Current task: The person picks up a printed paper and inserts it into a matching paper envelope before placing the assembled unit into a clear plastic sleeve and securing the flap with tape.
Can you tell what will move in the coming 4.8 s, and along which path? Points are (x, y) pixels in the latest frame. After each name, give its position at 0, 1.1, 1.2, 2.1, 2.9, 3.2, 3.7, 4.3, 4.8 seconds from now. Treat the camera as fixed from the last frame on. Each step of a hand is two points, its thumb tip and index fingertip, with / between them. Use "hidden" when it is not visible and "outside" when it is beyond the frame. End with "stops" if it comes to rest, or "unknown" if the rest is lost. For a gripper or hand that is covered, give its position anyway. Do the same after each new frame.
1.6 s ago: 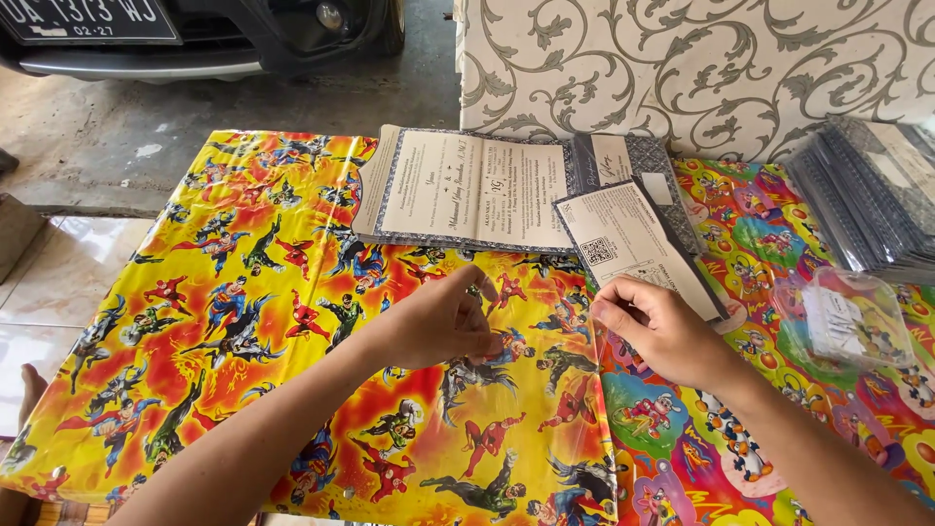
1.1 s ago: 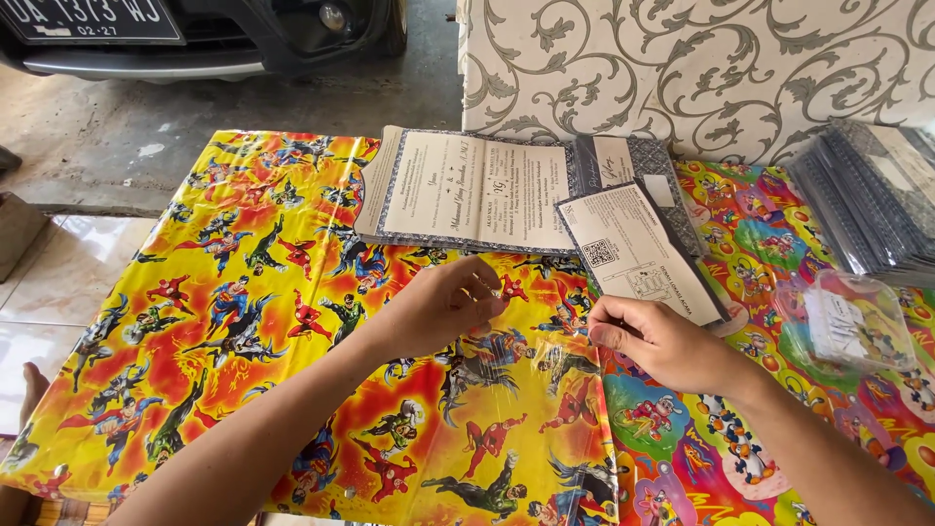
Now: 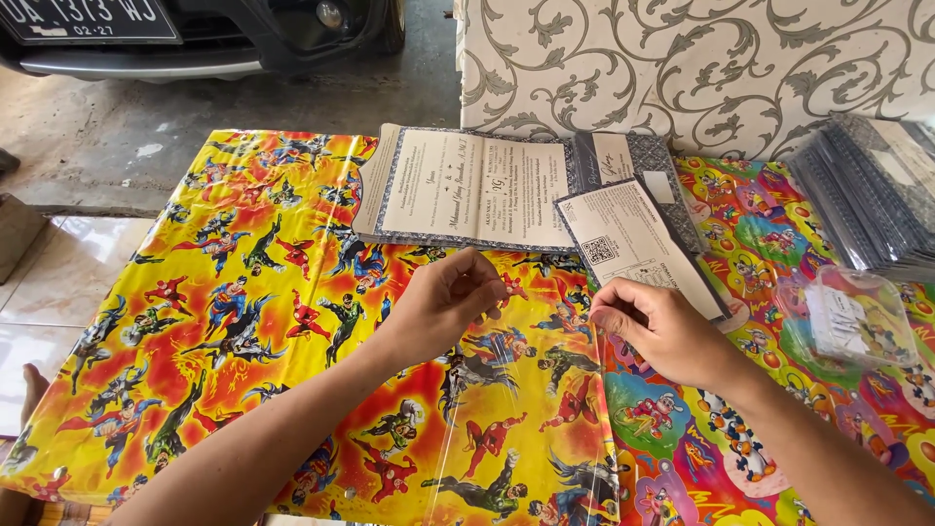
folded invitation card with QR code: (640, 251) (640, 251) (640, 251) (640, 251) (630, 255) (662, 242) (672, 251) (653, 223) (621, 232)
clear plastic sleeve: (523, 402) (493, 416) (496, 417) (507, 411) (467, 404) (450, 400) (432, 413) (430, 411) (442, 406)
left hand: (499, 295)/(502, 295) (478, 279)/(481, 282) (479, 277)/(485, 281) (483, 276)/(493, 277) (475, 267)/(479, 272) (483, 271)/(484, 281) (488, 285)/(489, 279) (495, 287)/(494, 284) (499, 289)/(504, 298)
right hand: (599, 311)/(598, 326) (573, 321)/(569, 333) (581, 316)/(575, 329) (589, 307)/(586, 321) (615, 274)/(611, 276) (638, 282)/(684, 238) (707, 245)/(709, 250) (704, 252)/(685, 205) (650, 268)/(649, 226)

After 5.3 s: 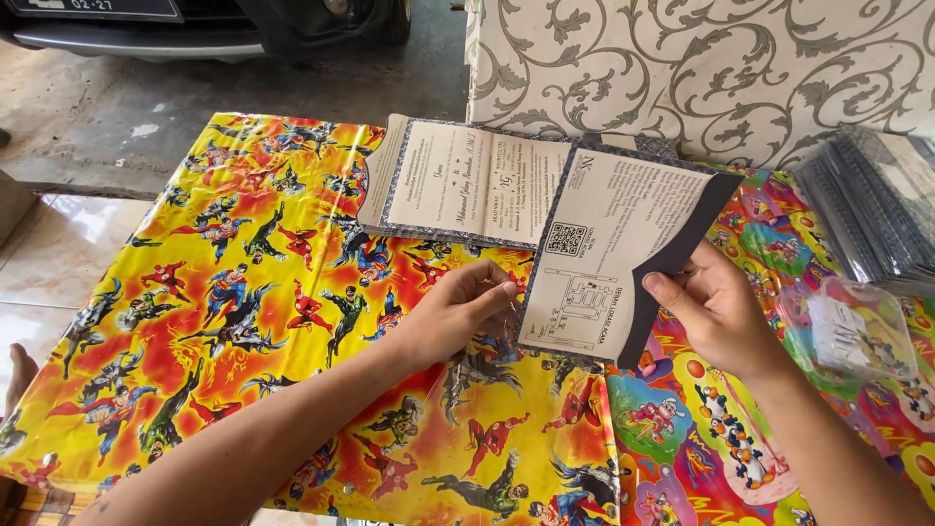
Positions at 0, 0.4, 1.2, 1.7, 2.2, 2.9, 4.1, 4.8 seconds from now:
folded invitation card with QR code: (621, 254) (648, 234) (657, 230) (737, 181) (580, 258) (612, 231) (625, 224) (606, 241)
clear plastic sleeve: (460, 406) (474, 409) (502, 409) (527, 409) (560, 417) (523, 410) (510, 416) (489, 413)
left hand: (515, 288)/(515, 301) (516, 285)/(520, 306) (519, 295)/(527, 314) (516, 291)/(531, 307) (502, 304)/(520, 313) (493, 349)/(486, 291) (522, 336)/(520, 314) (509, 324)/(498, 318)
right hand: (651, 282)/(644, 239) (668, 267)/(671, 227) (675, 268)/(682, 229) (743, 243)/(771, 183) (611, 286)/(599, 267) (636, 277)/(641, 255) (619, 287)/(648, 249) (605, 294)/(636, 236)

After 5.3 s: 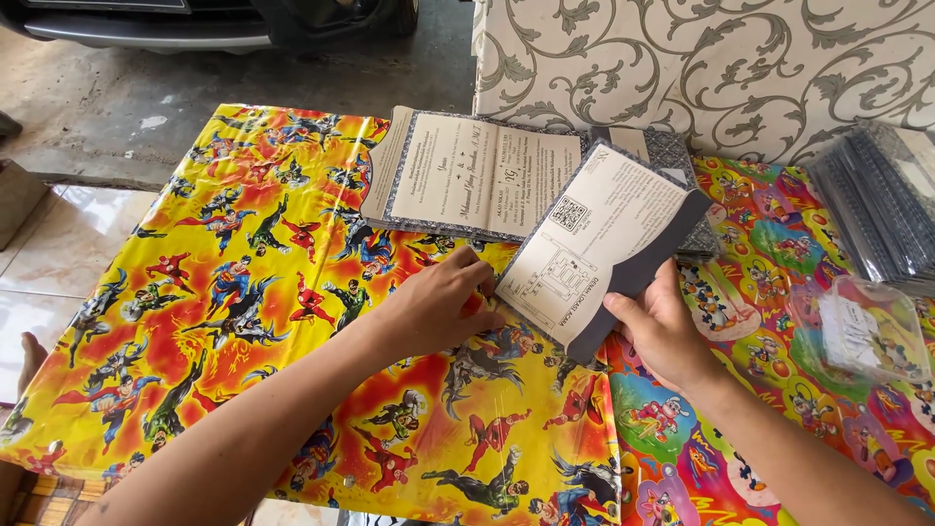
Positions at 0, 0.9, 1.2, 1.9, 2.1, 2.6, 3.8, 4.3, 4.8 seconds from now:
folded invitation card with QR code: (600, 250) (595, 252) (589, 256) (606, 240) (610, 235) (618, 221) (604, 262) (609, 266) (617, 246)
clear plastic sleeve: (479, 406) (472, 409) (471, 410) (471, 410) (475, 407) (476, 404) (462, 394) (455, 391) (447, 373)
left hand: (500, 319)/(488, 296) (484, 314)/(476, 310) (477, 309)/(472, 314) (494, 298)/(492, 298) (506, 295)/(504, 301) (505, 272)/(506, 285) (526, 314)/(529, 280) (528, 323)/(530, 282) (518, 315)/(518, 272)
right hand: (603, 295)/(628, 229) (603, 293)/(617, 234) (609, 300)/(618, 263) (623, 299)/(631, 268) (629, 303)/(636, 271) (629, 287)/(636, 252) (615, 309)/(608, 294) (618, 318)/(613, 316) (627, 295)/(620, 314)

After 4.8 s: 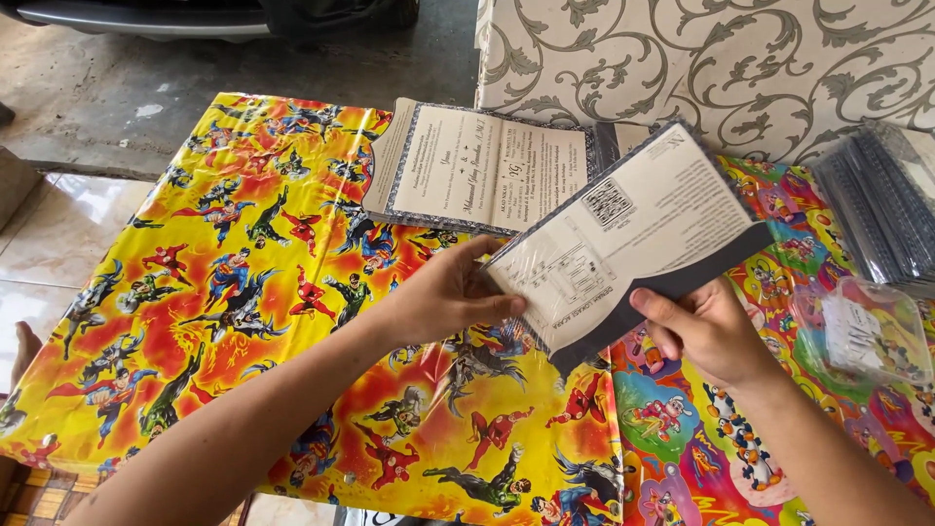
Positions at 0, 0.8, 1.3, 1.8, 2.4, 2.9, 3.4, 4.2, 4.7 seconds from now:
folded invitation card with QR code: (625, 245) (582, 303) (558, 327) (563, 307) (514, 347) (500, 364) (496, 369) (493, 403) (499, 406)
clear plastic sleeve: (453, 373) (463, 387) (473, 386) (478, 376) (486, 372) (494, 368) (496, 369) (496, 403) (504, 404)
left hand: (526, 315)/(524, 271) (518, 318)/(521, 279) (524, 315)/(525, 275) (515, 308)/(511, 278) (519, 312)/(516, 271) (517, 315)/(518, 268) (513, 314)/(513, 269) (531, 363)/(538, 307) (534, 366)/(543, 314)
right hand: (635, 295)/(628, 315) (625, 305)/(608, 307) (624, 329)/(615, 333) (643, 287)/(658, 262) (607, 315)/(603, 276) (618, 314)/(595, 298) (617, 299)/(606, 303) (611, 310)/(603, 318) (601, 315)/(590, 320)

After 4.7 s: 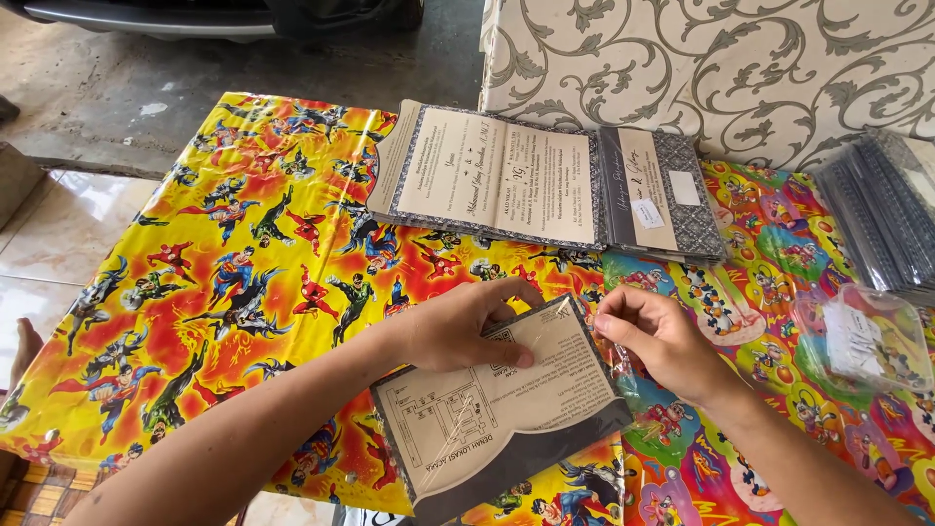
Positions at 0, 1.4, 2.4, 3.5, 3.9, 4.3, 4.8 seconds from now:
folded invitation card with QR code: (501, 406) (486, 329) (491, 326) (579, 342) (513, 350) (483, 342) (457, 335)
clear plastic sleeve: (505, 405) (492, 331) (497, 330) (583, 341) (520, 350) (490, 342) (465, 335)
left hand: (537, 367)/(546, 316) (471, 394)/(534, 369) (532, 444)/(509, 405) (534, 284)/(503, 215) (531, 444)/(552, 314) (504, 419)/(519, 312) (487, 408)/(486, 309)
right hand: (603, 317)/(593, 322) (612, 322)/(585, 303) (593, 365)/(586, 359) (688, 264)/(679, 272) (607, 320)/(604, 312) (733, 279)/(752, 261) (857, 303)/(860, 295)

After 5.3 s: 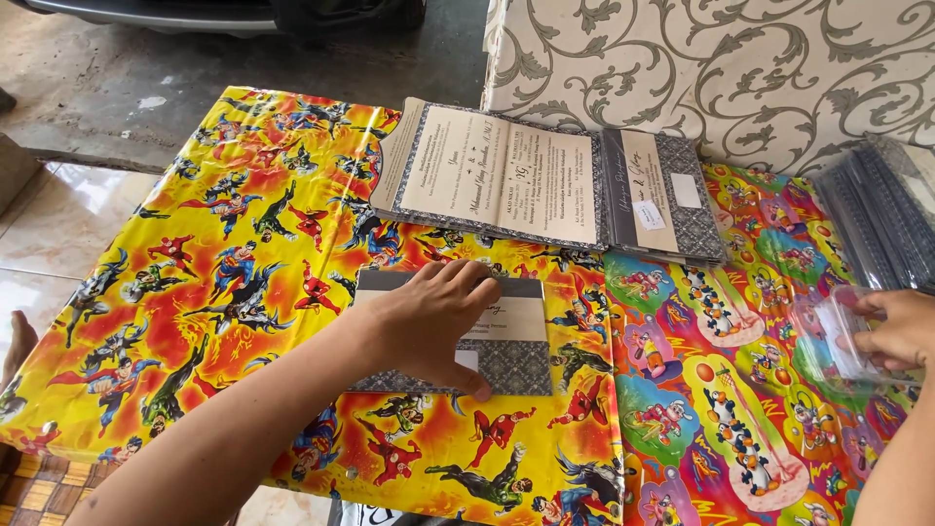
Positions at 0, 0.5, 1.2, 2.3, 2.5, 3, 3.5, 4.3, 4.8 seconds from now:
folded invitation card with QR code: (451, 333) (451, 333) (451, 333) (453, 338) (454, 338) (459, 338) (461, 339) (468, 336) (476, 343)
clear plastic sleeve: (459, 333) (458, 333) (458, 333) (460, 338) (461, 338) (466, 337) (468, 339) (475, 336) (483, 344)
small white name label: hidden (854, 329) (658, 275) (569, 328) (563, 335) (571, 322) (546, 333) (508, 348) (507, 370)
left hand: (485, 402)/(494, 295) (528, 348)/(519, 281) (534, 317)/(527, 281) (523, 284)/(531, 279) (524, 283)/(531, 279) (525, 279)/(533, 275) (527, 277)/(533, 274) (540, 284)/(551, 279) (549, 295)/(553, 266)
right hand: (838, 343)/(861, 305) (861, 340)/(876, 300) (672, 309)/(658, 260) (581, 347)/(566, 308) (576, 355)/(560, 313) (584, 342)/(571, 300) (568, 355)/(571, 324) (592, 335)/(574, 301) (599, 312)/(589, 312)

